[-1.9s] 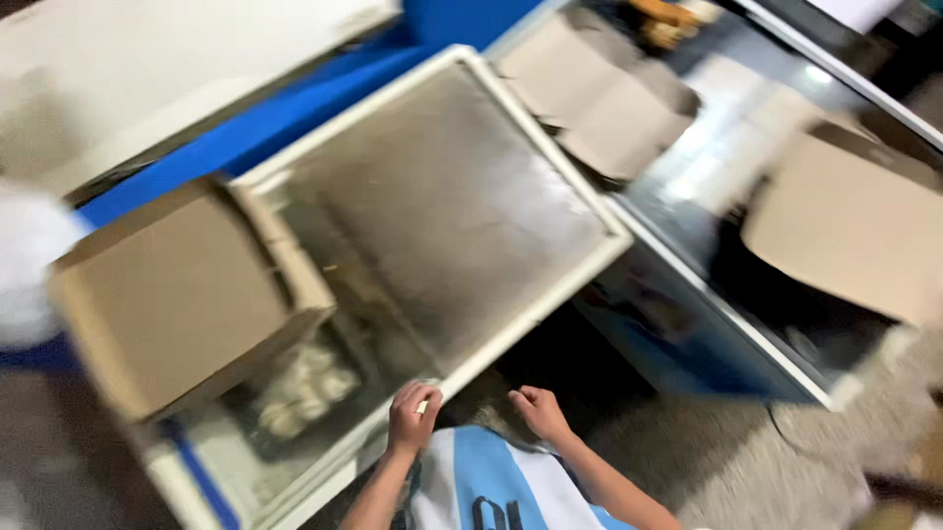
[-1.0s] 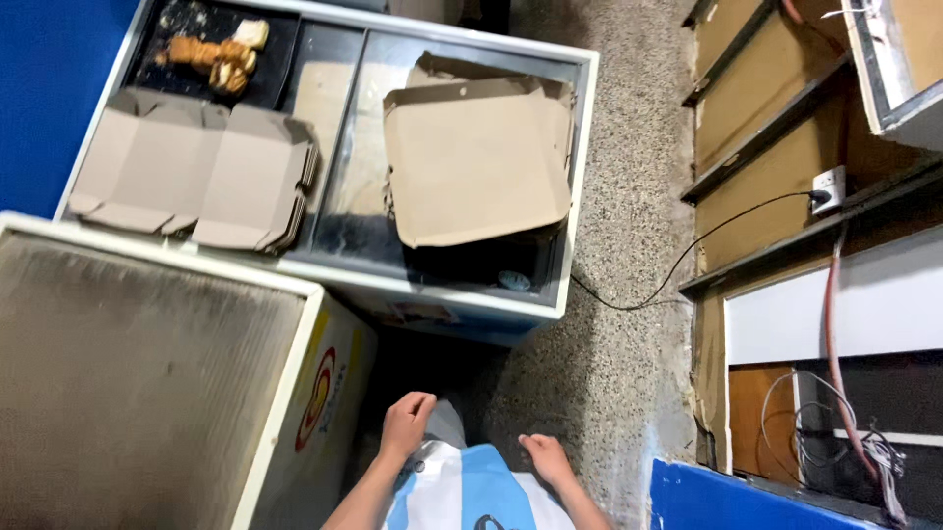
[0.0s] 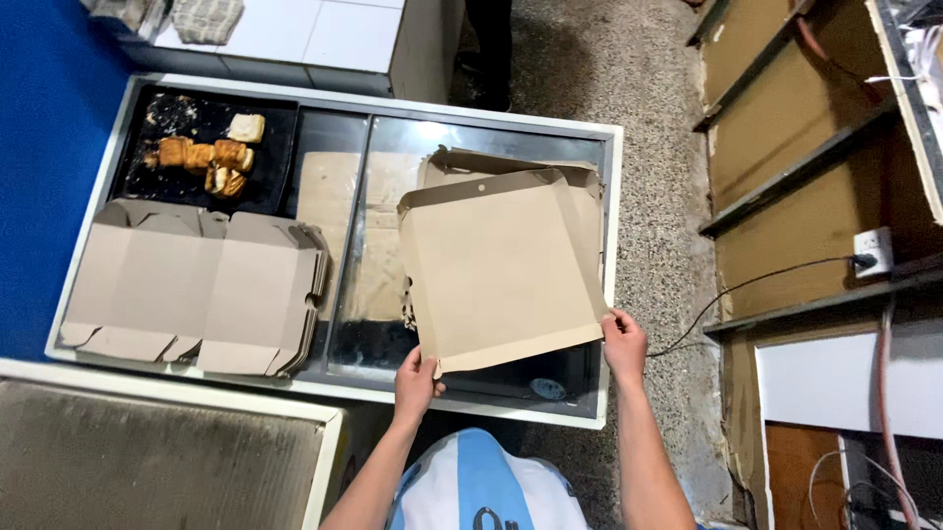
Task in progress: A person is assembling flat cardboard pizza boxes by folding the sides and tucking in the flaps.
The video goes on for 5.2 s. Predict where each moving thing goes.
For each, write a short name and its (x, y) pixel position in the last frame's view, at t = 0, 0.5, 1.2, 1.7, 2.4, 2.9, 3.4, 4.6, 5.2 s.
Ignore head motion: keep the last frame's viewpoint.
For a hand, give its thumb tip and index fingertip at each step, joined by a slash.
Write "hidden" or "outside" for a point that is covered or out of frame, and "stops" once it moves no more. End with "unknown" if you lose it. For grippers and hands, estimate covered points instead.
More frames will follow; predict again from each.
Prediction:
brown cardboard pizza box tray: (501, 271) (460, 295) (275, 495) outside outside outside outside outside outside
left hand: (433, 358)/(433, 345) (396, 410)/(390, 392) outside outside outside outside outside outside outside
right hand: (606, 317)/(608, 308) (586, 327)/(585, 317) (402, 443)/(399, 432) (281, 523)/(261, 523) outside outside outside outside outside

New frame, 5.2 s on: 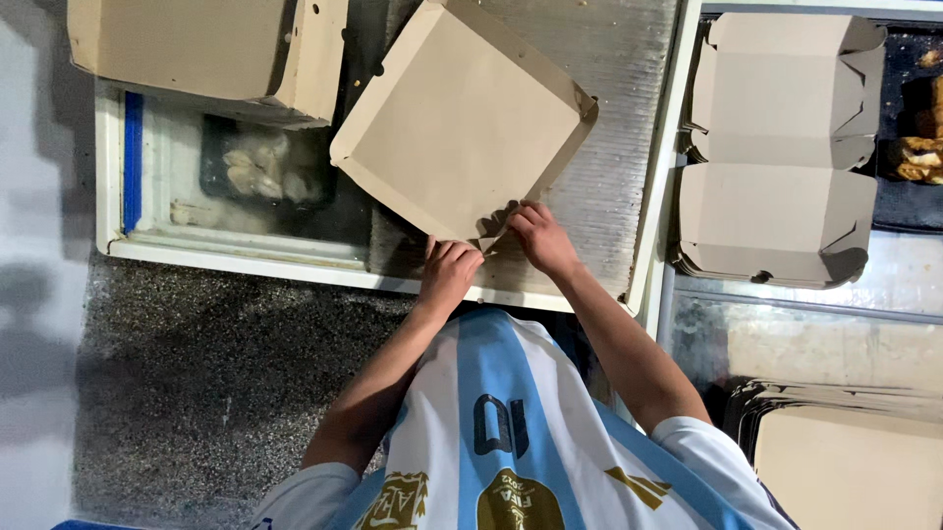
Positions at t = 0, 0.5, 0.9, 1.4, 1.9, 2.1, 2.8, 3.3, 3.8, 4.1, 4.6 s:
brown cardboard pizza box tray: (463, 125) (461, 121) (460, 122) (457, 125) (455, 127) (464, 127) (525, 129) stops
left hand: (484, 258)/(478, 259) (478, 247)/(472, 254) (479, 248)/(472, 255) (478, 246)/(471, 252) (478, 251)/(470, 240) (427, 245)/(430, 221) (461, 260)/(461, 239) (466, 246)/(457, 243) (471, 239)/(463, 243) (474, 244)/(466, 247) (478, 244)/(470, 243)
right hand: (508, 228)/(509, 225) (501, 224)/(504, 223) (501, 224)/(502, 221) (495, 230)/(499, 229) (503, 232)/(504, 229) (525, 231)/(526, 227) (473, 251)/(470, 242) (484, 241)/(479, 229) (508, 255)/(514, 238) stops

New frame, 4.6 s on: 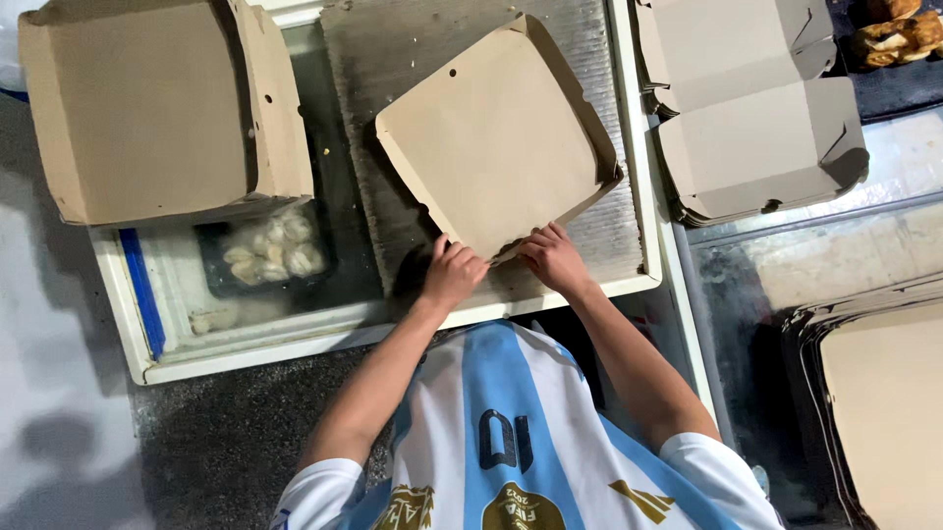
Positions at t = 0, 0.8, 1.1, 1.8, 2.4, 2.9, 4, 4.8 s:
brown cardboard pizza box tray: (498, 140) (496, 144) (512, 147) (523, 144) (525, 142) (529, 139) (503, 163) (496, 151)
left hand: (486, 262)/(478, 264) (497, 247)/(490, 249) (425, 235)/(424, 227) (458, 256)/(451, 252) (464, 249)/(456, 250) (478, 245)/(469, 244) (478, 254)/(473, 248) (419, 252)/(421, 242)
right hand: (518, 257)/(518, 251) (507, 264)/(503, 252) (555, 247)/(550, 244) (508, 246)/(505, 238) (512, 240)/(508, 236) (512, 244)/(510, 239) (550, 251)/(547, 248) (536, 240)/(534, 230)

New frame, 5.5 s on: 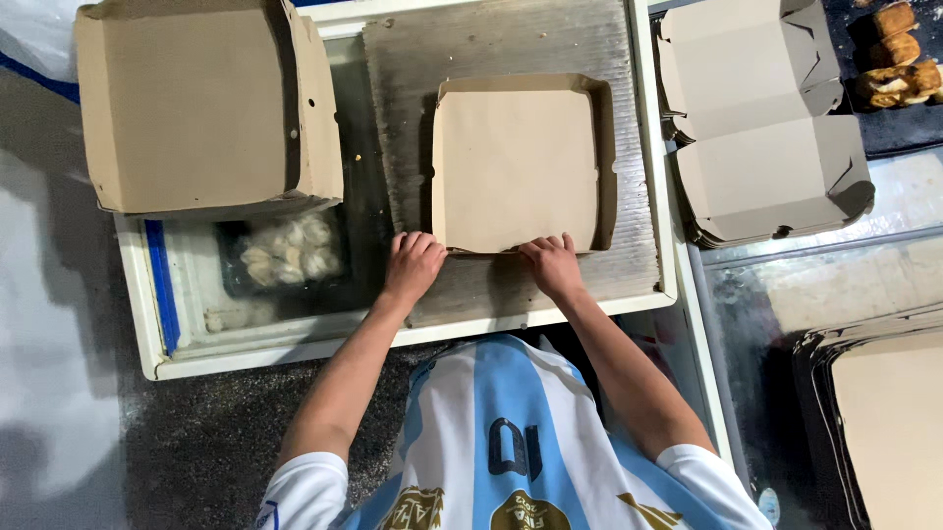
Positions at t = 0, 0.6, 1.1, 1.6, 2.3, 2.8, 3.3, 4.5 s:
brown cardboard pizza box tray: (522, 165) (525, 165) (529, 167) (535, 191) (502, 173) (408, 290) (311, 287) (194, 92)
left hand: (446, 253)/(439, 253) (458, 252)/(450, 254) (466, 245)/(437, 228) (464, 230)/(449, 234) (416, 263)/(397, 258) (248, 346)/(255, 319) (170, 332)/(121, 299) (71, 102)/(54, 60)
right hand: (524, 258)/(521, 251) (525, 257)/(523, 252) (538, 258)/(544, 243) (621, 215)/(618, 228) (599, 197)/(597, 186) (524, 226)/(500, 203) (439, 241)/(445, 189) (291, 79)/(308, 41)

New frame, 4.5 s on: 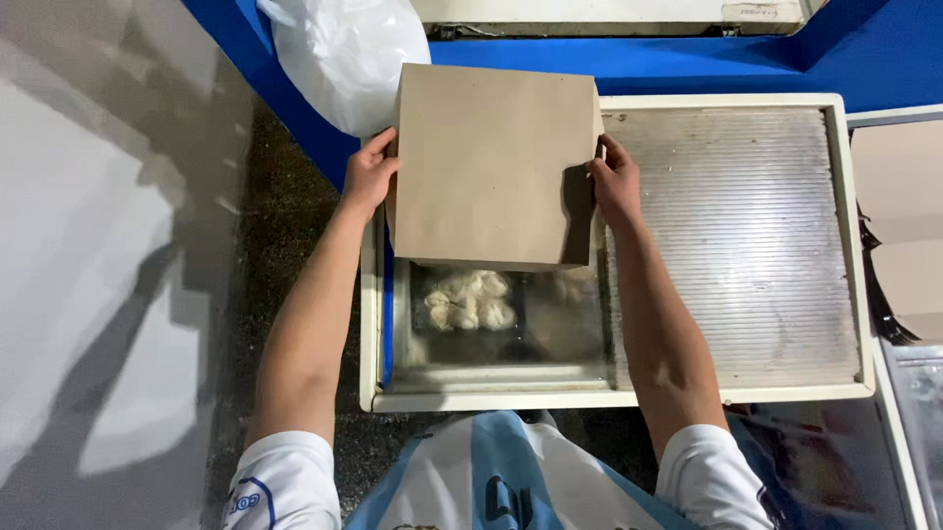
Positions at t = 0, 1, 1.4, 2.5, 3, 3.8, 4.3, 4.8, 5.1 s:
left hand: (404, 164)/(398, 129) (410, 145)/(404, 127) (410, 116)/(393, 121) (417, 81)/(413, 89) (401, 163)/(394, 177) (412, 236)/(405, 245) (423, 253)/(412, 256) (419, 223)/(406, 219) (419, 193)/(389, 169)
right hand: (585, 163)/(601, 134) (577, 139)/(582, 118) (576, 130)/(584, 122) (569, 98)/(581, 93) (604, 161)/(609, 159) (573, 226)/(592, 228) (577, 226)/(593, 229) (574, 231)/(595, 205) (573, 210)/(603, 185)

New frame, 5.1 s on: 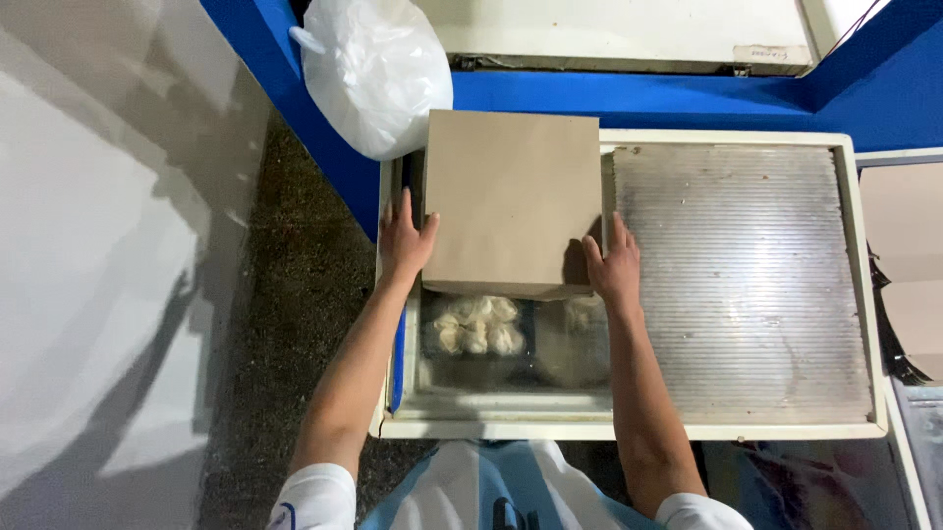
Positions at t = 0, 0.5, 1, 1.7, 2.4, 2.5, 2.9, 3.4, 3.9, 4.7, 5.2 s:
left hand: (434, 213)/(404, 189) (473, 146)/(452, 113) (468, 108)/(451, 113) (442, 94)/(432, 109) (460, 263)/(456, 286) (524, 306)/(526, 320) outside outside outside outside outside
right hand: (585, 235)/(615, 212) (569, 217)/(596, 191) (573, 215)/(601, 191) (582, 211)/(606, 188) (675, 435)/(663, 455) (676, 476)/(664, 497) outside outside outside outside outside

